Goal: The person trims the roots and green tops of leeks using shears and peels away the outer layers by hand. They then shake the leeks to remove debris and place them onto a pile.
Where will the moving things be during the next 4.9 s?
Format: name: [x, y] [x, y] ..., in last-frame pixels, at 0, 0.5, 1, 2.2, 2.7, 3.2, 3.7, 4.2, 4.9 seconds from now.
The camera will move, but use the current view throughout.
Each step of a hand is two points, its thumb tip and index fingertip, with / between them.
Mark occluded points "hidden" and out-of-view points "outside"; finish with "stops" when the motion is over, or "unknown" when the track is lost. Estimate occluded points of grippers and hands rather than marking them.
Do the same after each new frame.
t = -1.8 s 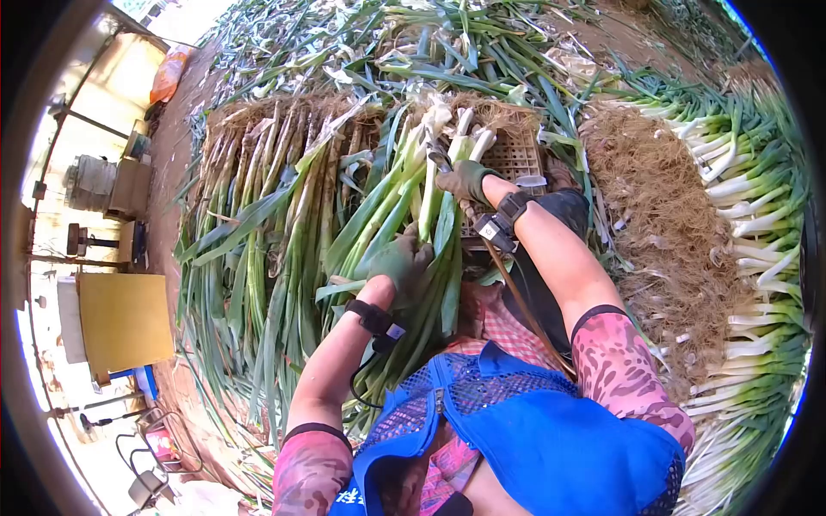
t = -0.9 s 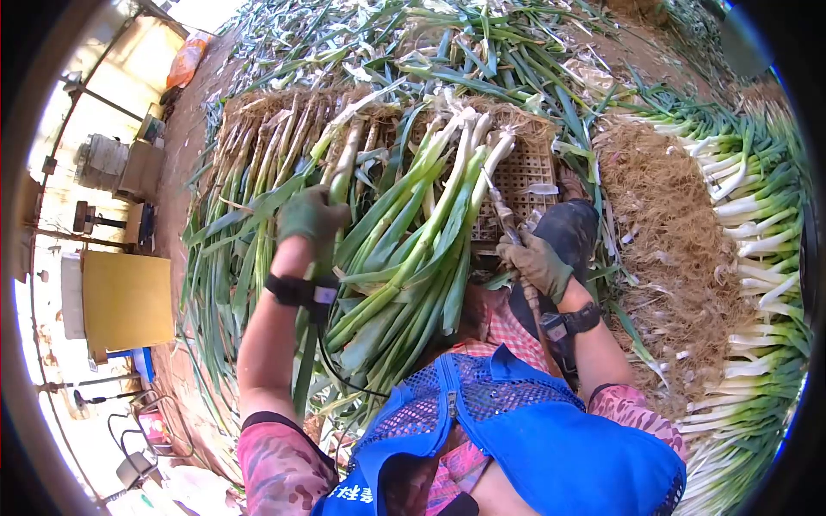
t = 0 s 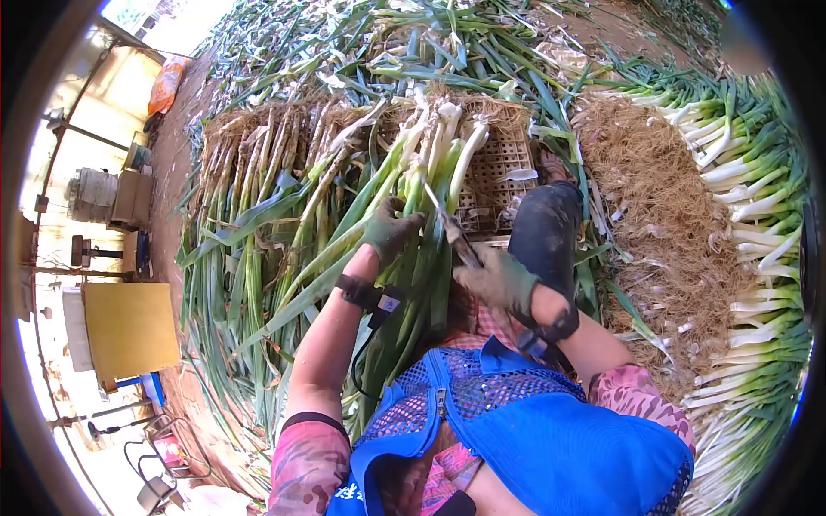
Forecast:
metal trimming tool with hose: [456, 235] [448, 248] [454, 177] [465, 201] [469, 205] [474, 217] [438, 248] [451, 190] [452, 200]
leek with green leaves: hidden hidden hidden [306, 216] [308, 222] [391, 172] [387, 192] [399, 191] [393, 204]
left hand: [422, 215]/[407, 205] [405, 207]/[412, 202] [426, 247]/[412, 222] [359, 221]/[354, 224] [308, 260]/[296, 257] [388, 186]/[377, 177] [385, 206]/[381, 218] [403, 206]/[390, 208] [390, 223]/[391, 229]
right hand: [458, 274]/[471, 264] [457, 286]/[467, 284] [448, 197]/[458, 206] [468, 236]/[484, 229] [472, 243]/[488, 238] [477, 249]/[473, 253] [453, 289]/[465, 275] [444, 226]/[456, 227] [449, 231]/[459, 238]

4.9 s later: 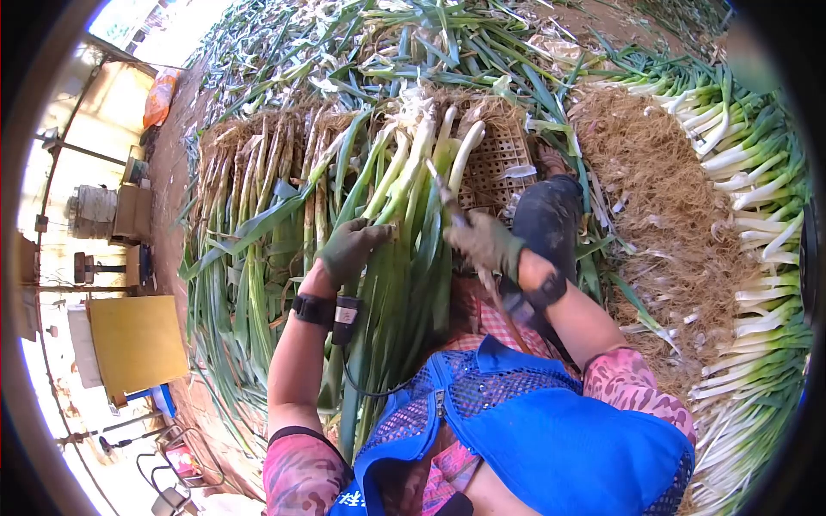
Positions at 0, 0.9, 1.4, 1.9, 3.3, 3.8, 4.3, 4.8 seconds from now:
metal trimming tool with hose: [449, 203] [457, 172] [452, 201] [464, 209] [428, 261] [435, 271] [434, 246] [415, 178]
leek with green leaves: [390, 210] [400, 225] [392, 225] [392, 225] hidden hidden hidden hidden
leek with green leaves: [308, 230] [308, 230] [311, 237] [318, 209] [385, 226] [382, 233] [391, 230] [381, 230]
left hand: [388, 230]/[390, 235] [411, 276]/[406, 258] [322, 256]/[307, 255] [327, 225]/[323, 230] [389, 244]/[367, 229] [391, 250]/[364, 241] [410, 254]/[399, 259] [399, 247]/[400, 236]
right hand: [448, 234]/[458, 240] [448, 195]/[457, 202] [453, 233]/[470, 225] [464, 243]/[468, 241] [447, 306]/[463, 295] [447, 311]/[465, 299] [444, 288]/[462, 276] [419, 215]/[439, 223]

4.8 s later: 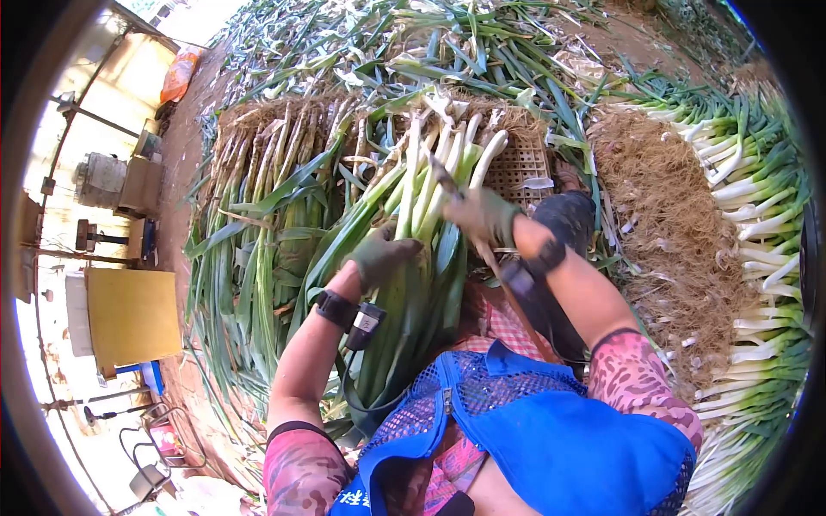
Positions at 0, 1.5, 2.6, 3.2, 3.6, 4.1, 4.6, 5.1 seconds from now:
metal trimming tool with hose: [443, 178] [430, 147] [420, 166] [464, 189] [429, 205] [436, 207] [481, 201] [474, 239]
leek with green leaves: [403, 226] [405, 209] [385, 202] [394, 193] [379, 197] [379, 197] hidden hidden
small bunch of thick leeks: hidden hidden hidden hidden hidden [347, 218] [415, 186] [423, 181]
left hand: [420, 244]/[420, 234] [417, 247]/[419, 242] [375, 221]/[382, 227] [404, 233]/[392, 224] [338, 202]/[331, 200] [361, 237]/[365, 230] [397, 225]/[409, 211] [428, 210]/[417, 201]
right hand: [444, 215]/[461, 224] [425, 168]/[443, 187] [420, 184]/[439, 194] [461, 219]/[470, 216] [439, 242]/[455, 219] [443, 247]/[459, 226] [479, 238]/[485, 238] [485, 285]/[497, 279]

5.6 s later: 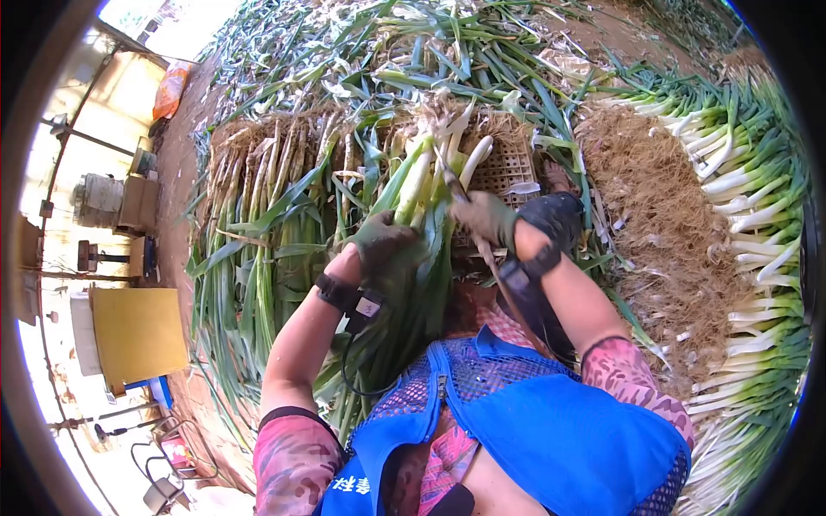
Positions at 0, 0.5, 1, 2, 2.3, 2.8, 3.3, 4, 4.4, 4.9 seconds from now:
metal trimming tool with hose: [454, 184] [447, 266] [440, 185] [433, 242] [430, 277] [433, 287] [432, 249] [387, 176] [406, 174] hidden
small bunch of thick leeks: [408, 200] [397, 206] [390, 217] [384, 217] [382, 217] [383, 220] [356, 224] [363, 192] [337, 200] [284, 200]
left hand: [411, 226]/[416, 225] [402, 226]/[399, 235] [389, 247]/[370, 240] [385, 254]/[374, 236] [390, 251]/[380, 243] [386, 252]/[384, 241] [349, 274]/[350, 248] [368, 214]/[358, 212] [343, 222]/[335, 221] [292, 247]/[294, 244]
right hand: [450, 211]/[461, 218] [462, 317]/[471, 299] [439, 213]/[453, 224] [437, 278]/[450, 280] [454, 331]/[463, 313] [458, 338]/[469, 313] [437, 283]/[453, 282] [389, 199]/[401, 206] [408, 202]/[421, 210] [328, 180]/[335, 171]

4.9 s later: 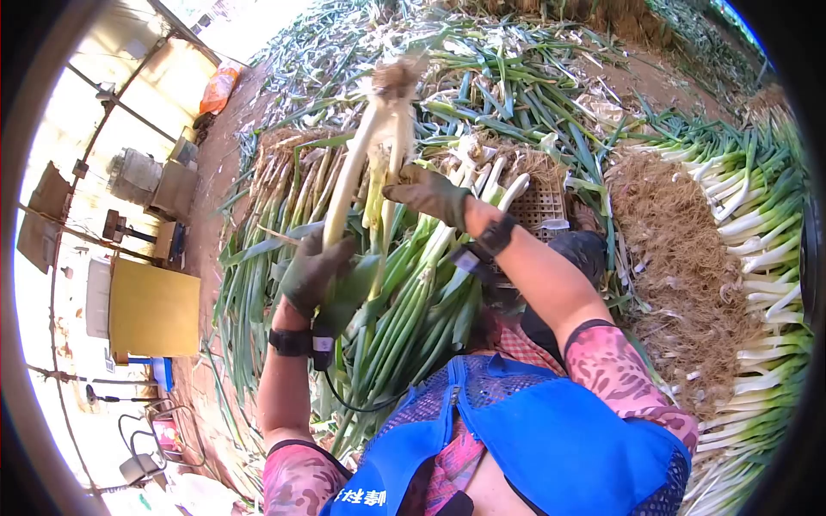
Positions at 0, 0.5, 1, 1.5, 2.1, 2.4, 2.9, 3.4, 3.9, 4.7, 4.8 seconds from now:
small bunch of thick leeks: [346, 200] [319, 209] [331, 203] [367, 219] [354, 234] [399, 229] [431, 235] [395, 226] [180, 164] [514, 210] [622, 161]
long outer leek leaf: [374, 200] [359, 213] [376, 217] [401, 224] [508, 181] hidden hidden hidden hidden hidden hidden
leek skin with blue-green leaf: hidden hidden hidden hidden hidden [499, 196] [508, 194] [581, 170] hidden hidden hidden
left hand: [350, 241]/[349, 239] [319, 265]/[312, 254] [355, 239]/[339, 226] [385, 270]/[375, 246] [351, 287]/[337, 270] [387, 280]/[368, 264] [410, 284]/[393, 272] [384, 283]/[367, 275] [211, 215]/[203, 211] [440, 220]/[456, 178] [523, 143]/[564, 100]
right hand: [388, 189]/[391, 183] [412, 155]/[410, 155] [324, 176]/[330, 189] [385, 157]/[376, 128] [596, 62]/[585, 52] [471, 167]/[437, 141] [475, 162]/[469, 145] [632, 98]/[637, 83] [663, 342]/[669, 343] [524, 234]/[517, 204] [597, 187]/[599, 163]

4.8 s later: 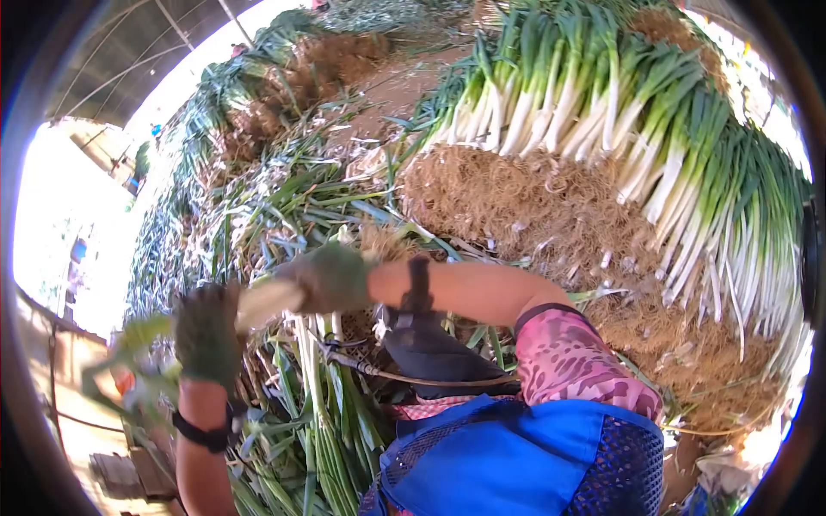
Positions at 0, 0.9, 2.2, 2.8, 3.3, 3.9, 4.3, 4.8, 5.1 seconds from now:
small bunch of thick leeks: [262, 303] [570, 92] [592, 104] [592, 104] hidden hidden hidden hidden hidden
small bunch of white leeks: hidden [302, 342] [542, 67] [581, 111] stops
bunch of leeks with loose skins: hidden hidden hidden [314, 333] [314, 333] [314, 328] [305, 353] [297, 375] [309, 363]
left hand: [242, 330]/[232, 285] [323, 369]/[308, 357] [512, 86]/[513, 70] [349, 324]/[347, 319] [383, 336]/[379, 330] [316, 341]/[300, 333] [321, 373]/[311, 377] [301, 385]/[306, 390] [318, 384]/[304, 378]
right hand: [289, 315]/[287, 291] [555, 123]/[572, 116] [536, 93]/[533, 91] [529, 162]/[539, 156] [496, 162]/[492, 164] [497, 183]/[496, 187] [449, 217]/[446, 221] [353, 385]/[352, 385] [351, 385]/[367, 381]

